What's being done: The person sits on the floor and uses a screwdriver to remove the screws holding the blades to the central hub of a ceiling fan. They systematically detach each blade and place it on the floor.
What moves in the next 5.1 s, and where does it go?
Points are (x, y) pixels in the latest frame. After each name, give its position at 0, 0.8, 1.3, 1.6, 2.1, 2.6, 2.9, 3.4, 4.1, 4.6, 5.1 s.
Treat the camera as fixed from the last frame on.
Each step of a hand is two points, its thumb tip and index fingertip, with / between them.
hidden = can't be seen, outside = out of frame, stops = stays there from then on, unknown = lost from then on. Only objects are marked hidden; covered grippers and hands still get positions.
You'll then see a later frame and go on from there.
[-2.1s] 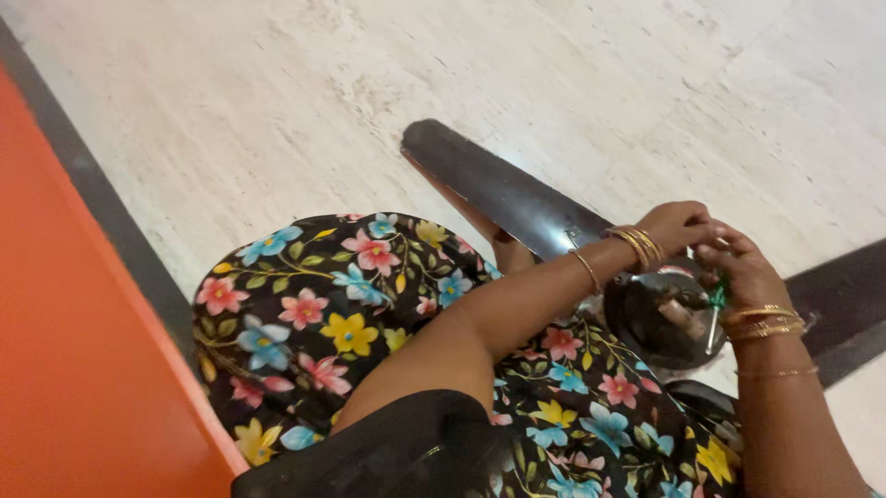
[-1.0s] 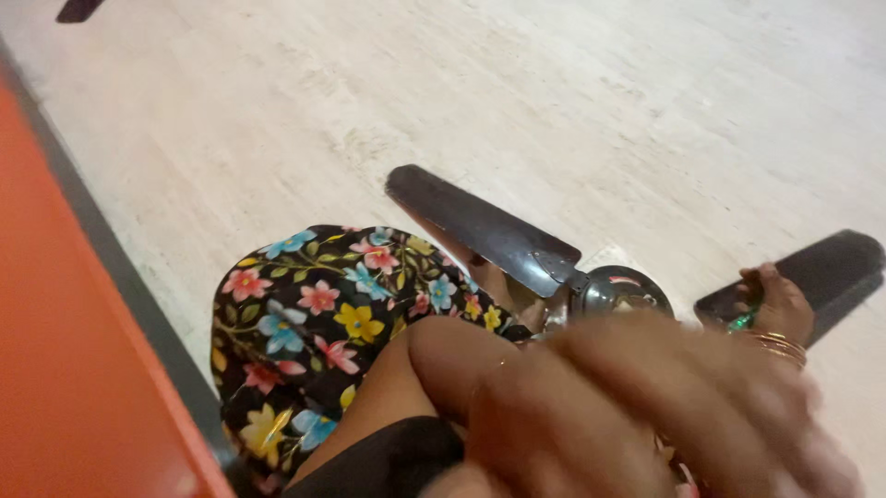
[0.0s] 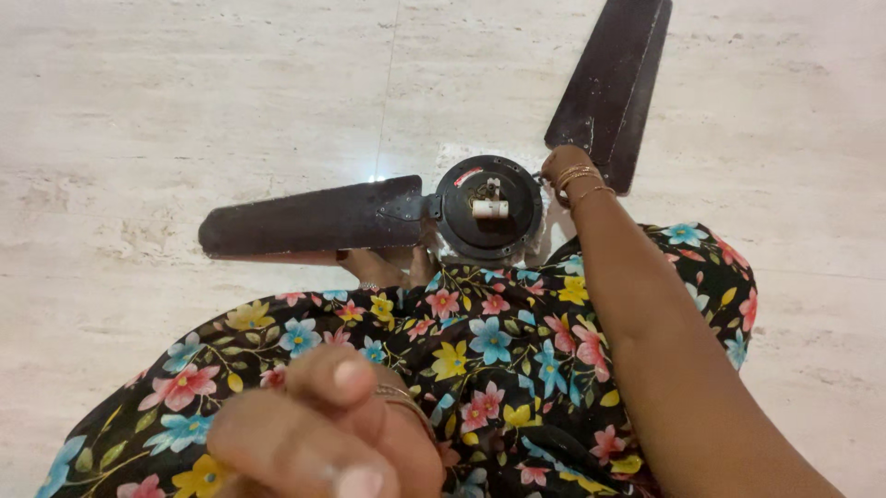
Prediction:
dark brown fan blade: (318, 219) (318, 219) (318, 219) (324, 225) (323, 230) (319, 233) (315, 248) (310, 256) (311, 248) (297, 240) (276, 220)
round black fan motor hub: (489, 206) (489, 206) (489, 206) (489, 206) (496, 212) (494, 209) (486, 207) (474, 197) (463, 196) stops
left hand: (249, 407)/(290, 316) (264, 316)/(260, 257) (467, 91)/(461, 74) (469, 219)/(449, 186) (461, 240)/(455, 207) (468, 236)/(461, 207) (460, 234)/(450, 207) (451, 227)/(442, 198) (383, 225)/(366, 205) (375, 208)/(361, 190) (372, 222)/(333, 201)
right hand: (543, 174)/(547, 179) (552, 166)/(549, 166) (557, 177)/(550, 176) (548, 161)/(549, 156) (546, 242)/(560, 217) (533, 265)/(555, 238) (540, 233)/(558, 212) (516, 247)/(544, 211) (556, 195)/(546, 172) (527, 180)/(512, 146) (532, 174)/(519, 138)

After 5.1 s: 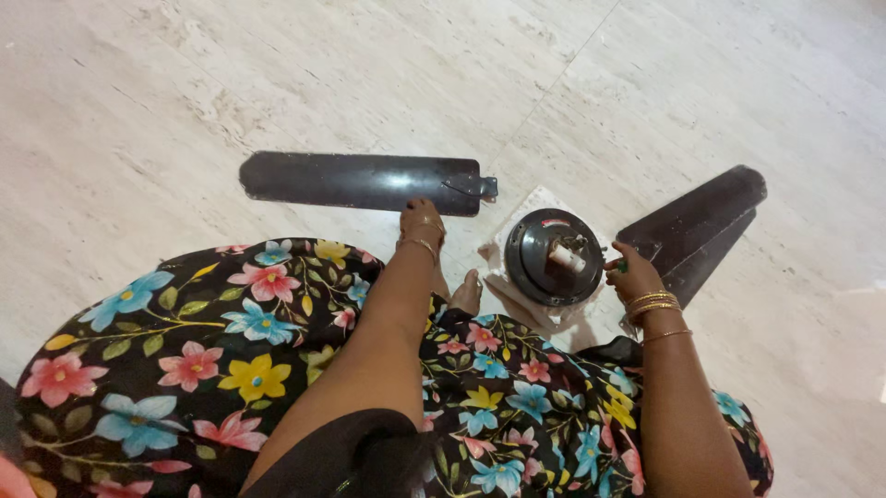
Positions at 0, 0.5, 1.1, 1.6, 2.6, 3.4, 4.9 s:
green-handled screwdriver: (620, 266) (630, 269) (627, 237) (555, 268) (643, 266) hidden (490, 319)
left hand: (441, 234)/(419, 197) (450, 214)/(432, 187) (382, 301)/(360, 295) (380, 325)/(346, 320) (517, 389)/(513, 372) (521, 323)/(513, 307) (501, 289)/(494, 277)
right hand: (610, 279)/(613, 245) (620, 261)/(641, 231) (628, 242)/(638, 227) (553, 261)/(560, 259) (632, 270)/(667, 233) (590, 344)/(595, 341) (482, 324)/(489, 309)

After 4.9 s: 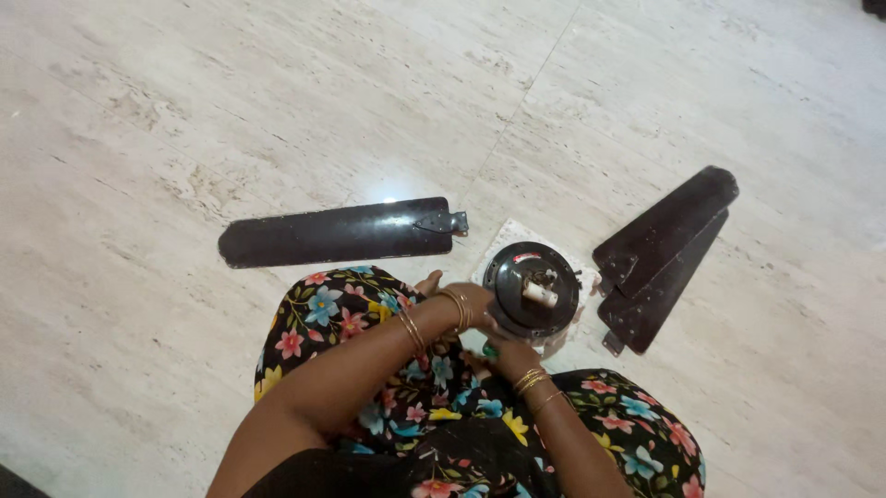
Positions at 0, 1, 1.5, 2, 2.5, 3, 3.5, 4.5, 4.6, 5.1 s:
green-handled screwdriver: (489, 353) (529, 290) (530, 288) (564, 319) (554, 314) (566, 314) (564, 314) stops
dark brown fan blade: (341, 234) (333, 242) (345, 236) (358, 212) (386, 207) stops
left hand: (492, 330)/(486, 314) (460, 251)/(459, 236) (465, 246)/(467, 234) (468, 257)/(471, 248) (475, 262)/(485, 254) (477, 276)/(489, 249) (474, 298)/(489, 253) (464, 271)/(417, 264) (459, 272)/(416, 265) (412, 263)/(432, 265)
right hand: (480, 359)/(487, 342) (525, 293)/(530, 280) (528, 293)/(523, 272) (550, 312)/(561, 299) (543, 312)/(556, 299) (556, 315)/(569, 299) (556, 321)/(573, 302) (548, 320)/(569, 299) stops

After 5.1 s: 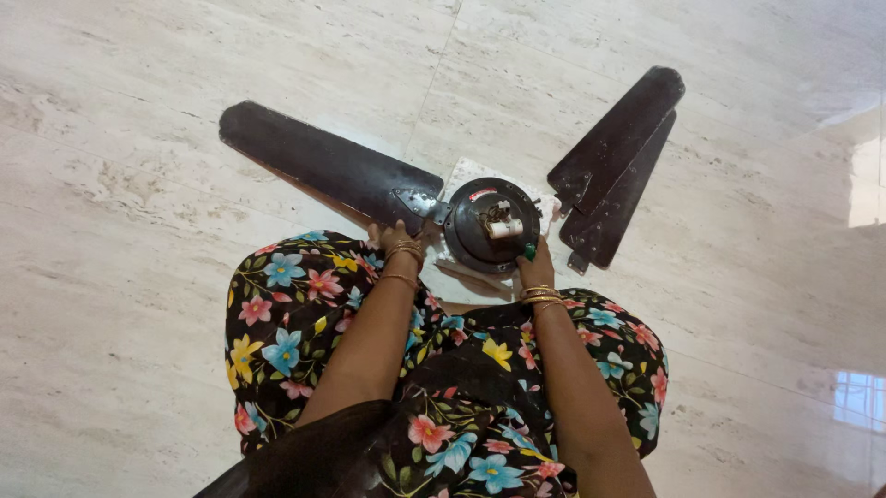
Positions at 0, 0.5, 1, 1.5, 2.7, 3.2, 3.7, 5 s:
green-handled screwdriver: (529, 252) (528, 250) (527, 250) (524, 249) (513, 244) (519, 248) (558, 227) (558, 224)
dark brown fan blade: (332, 165) (326, 182) (324, 180) (328, 179) (339, 167) (339, 167) (339, 167) (346, 164)
left hand: (372, 221)/(394, 220) (412, 223)/(410, 227) (415, 220)/(413, 229) (425, 221)/(430, 234) (466, 260)/(442, 222) (471, 259)/(446, 221) (470, 261)/(444, 223) (416, 206)/(413, 211)
right hand: (518, 256)/(539, 230) (518, 256)/(538, 232) (518, 255)/(538, 231) (517, 256)/(541, 229) (512, 253)/(536, 226) (519, 254)/(540, 231) (550, 230)/(554, 222) (551, 221)/(558, 216)

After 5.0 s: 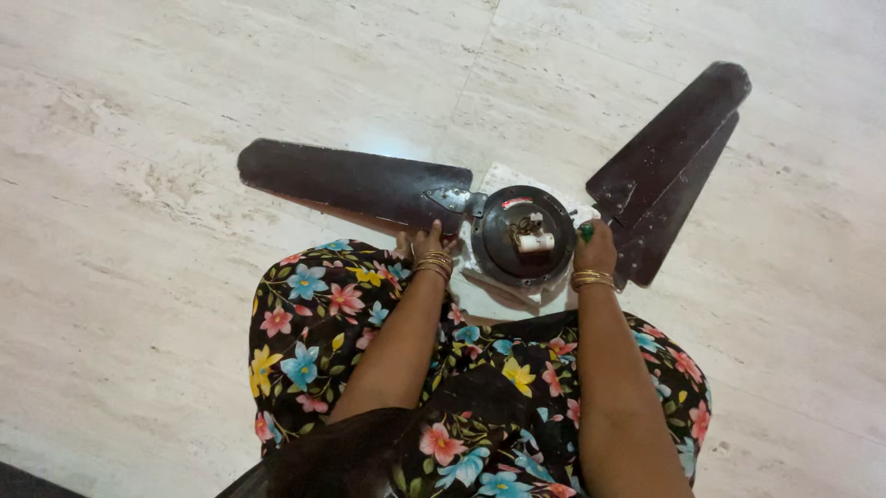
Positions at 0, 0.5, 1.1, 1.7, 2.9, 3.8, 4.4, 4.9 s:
green-handled screwdriver: (586, 231) (582, 224) (576, 225) (562, 248) (495, 269) (495, 266) (489, 223) (478, 223)
dark brown fan blade: (357, 183) (347, 194) (346, 193) (334, 197) (318, 193) (313, 215) (309, 215) (305, 214)
left hand: (434, 217)/(433, 222) (428, 227)/(421, 231) (431, 220)/(423, 225) (442, 238)/(449, 202) (465, 230)/(465, 208) (464, 233)/(465, 206) (466, 231)/(470, 206) (465, 226)/(471, 205)
right hand: (578, 229)/(586, 223) (571, 220)/(585, 213) (567, 225)/(579, 214) (547, 232)/(552, 228) (484, 263)/(488, 255) (482, 259)/(484, 251) (486, 226)/(479, 221) (483, 227)/(478, 213)

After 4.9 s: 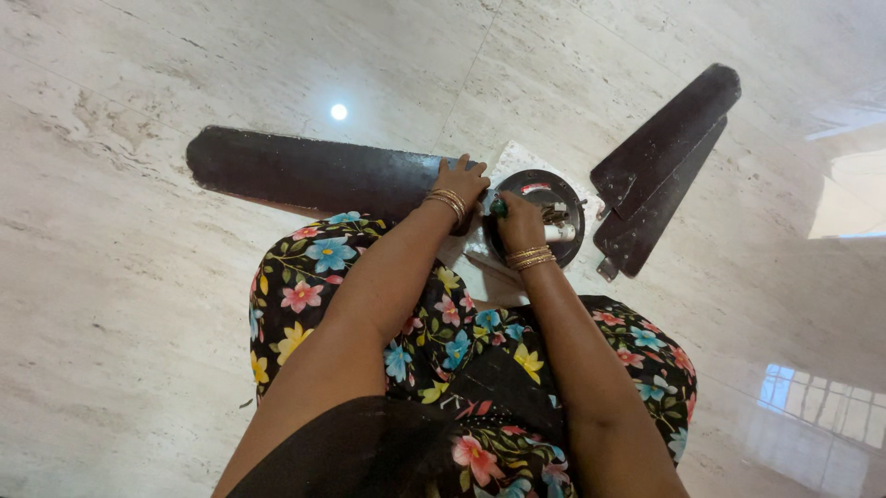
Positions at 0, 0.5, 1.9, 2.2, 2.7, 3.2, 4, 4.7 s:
green-handled screwdriver: (497, 208) (489, 204) (506, 220) (547, 230) (540, 224) (531, 222) (522, 210) (521, 207)
left hand: (477, 207)/(485, 185) (475, 197)/(484, 183) (479, 205)/(491, 197) (481, 209)/(489, 200) (487, 217)/(491, 208) (485, 218)/(490, 212) (485, 218)/(488, 211) (504, 221)/(511, 201)
right hand: (501, 213)/(498, 197) (490, 209)/(494, 204) (495, 218)/(505, 200) (527, 218)/(535, 225) (523, 217)/(532, 217) (514, 221)/(527, 212) (503, 209)/(522, 196) (516, 214)/(532, 184)

